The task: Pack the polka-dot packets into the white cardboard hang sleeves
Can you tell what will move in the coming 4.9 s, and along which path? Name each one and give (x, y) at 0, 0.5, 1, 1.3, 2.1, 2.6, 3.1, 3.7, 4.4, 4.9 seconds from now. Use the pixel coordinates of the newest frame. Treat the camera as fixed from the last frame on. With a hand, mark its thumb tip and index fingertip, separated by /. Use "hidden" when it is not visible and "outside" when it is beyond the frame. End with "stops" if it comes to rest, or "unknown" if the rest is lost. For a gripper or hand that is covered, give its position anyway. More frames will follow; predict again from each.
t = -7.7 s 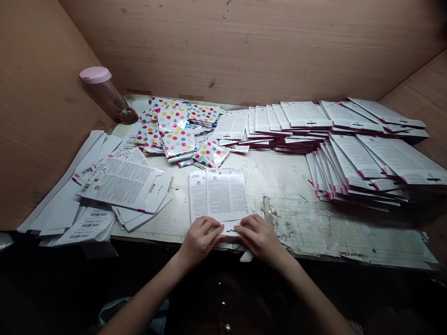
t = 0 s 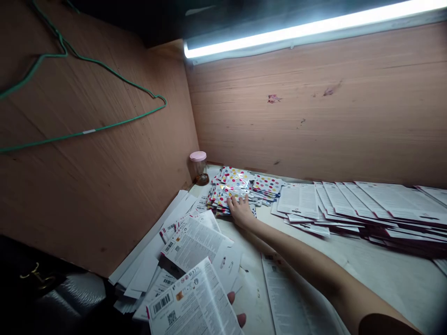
white cardboard hang sleeve: hidden hidden outside outside outside outside outside outside (331, 334) outside
stack of polka-dot packets: (229, 199) (352, 203) outside outside stops
polka-dot packet: hidden hidden (435, 311) (441, 312) outside hidden hidden hidden hidden hidden
right hand: (232, 213)/(227, 198) (382, 226)/(365, 206) outside/(433, 322) outside/(435, 318) outside outside outside/(322, 332) outside outside outside

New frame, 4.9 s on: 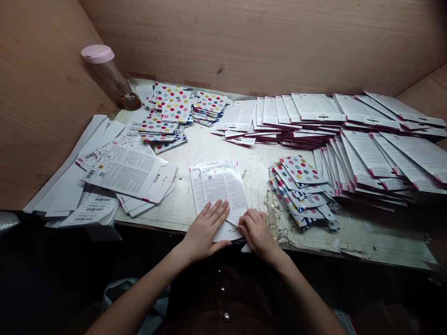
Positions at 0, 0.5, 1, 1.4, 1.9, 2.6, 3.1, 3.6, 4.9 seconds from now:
white cardboard hang sleeve: (223, 200) (226, 199) (227, 196) (225, 196) (271, 113) (274, 110) stops
white cardboard hang sleeve: (197, 189) (197, 189) (197, 189) (197, 189) (216, 194) (212, 182) (192, 222) hidden (232, 218)
left hand: (231, 243)/(231, 208) (230, 244)/(231, 208) (220, 226)/(223, 225) (217, 215)/(205, 223) (211, 201)/(193, 188) (212, 211)/(206, 194) unknown
right hand: (240, 222)/(240, 226) (241, 238)/(241, 243) (237, 226)/(231, 225) (230, 230)/(229, 213) (265, 119)/(261, 109) (240, 205)/(234, 203) (241, 230)/(227, 216) (291, 179)/(295, 168) (226, 233)/(213, 212)

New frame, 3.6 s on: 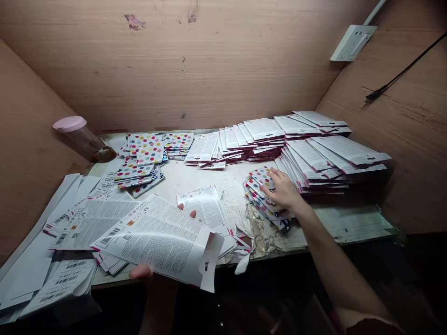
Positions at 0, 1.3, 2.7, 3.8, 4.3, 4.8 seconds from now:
white cardboard hang sleeve: hidden (212, 241) (207, 227) (206, 221) (208, 221) (235, 135)
white cardboard hang sleeve: (206, 212) (206, 212) (206, 212) (206, 212) (206, 212) (191, 215)
right hand: (260, 190)/(261, 180) (214, 260)/(196, 241) (226, 237)/(224, 239) (224, 238)/(219, 237) (222, 235)/(211, 221) (224, 178)/(224, 175)

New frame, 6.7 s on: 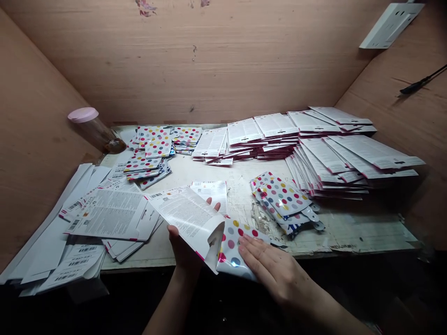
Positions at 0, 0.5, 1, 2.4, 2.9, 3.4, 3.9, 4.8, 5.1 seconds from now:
white cardboard hang sleeve: (190, 221) (198, 222) (218, 235) (216, 216) (216, 217) (216, 215) (212, 210) (213, 134) (212, 137)
left hand: (170, 223)/(209, 202) (184, 231)/(208, 204) (200, 240)/(230, 217) (231, 253)/(223, 224) (230, 254)/(222, 225) (215, 246)/(220, 243) (212, 236)/(219, 226) (208, 153)/(215, 147) (221, 153)/(220, 144)
right hand: (262, 273)/(240, 255) (230, 263)/(216, 239) (218, 260)/(211, 227) (232, 221)/(233, 225) (239, 242)/(239, 247) (236, 241)/(231, 240) (231, 224)/(238, 225) (241, 241)/(237, 239) unknown

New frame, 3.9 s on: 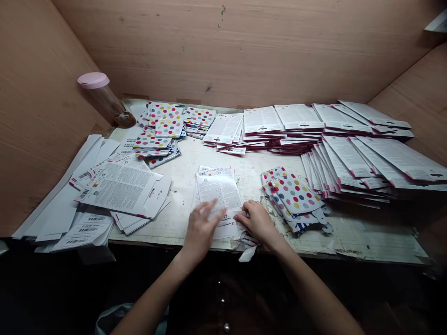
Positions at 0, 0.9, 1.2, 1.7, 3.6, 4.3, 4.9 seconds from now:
white cardboard hang sleeve: (219, 197) (232, 116) (228, 122) (223, 125) stops
white cardboard hang sleeve: (196, 195) (196, 195) (196, 195) (196, 195) hidden (201, 203) (206, 205)
polka-dot packet: (292, 190) (292, 190) (292, 190) (292, 190) (292, 190) (263, 243) (247, 236)
left hand: (217, 222)/(225, 214) (223, 137)/(232, 132) (235, 139)/(235, 130) (199, 165)/(185, 163) unknown
right hand: (237, 213)/(244, 215) (251, 232)/(246, 230) unknown

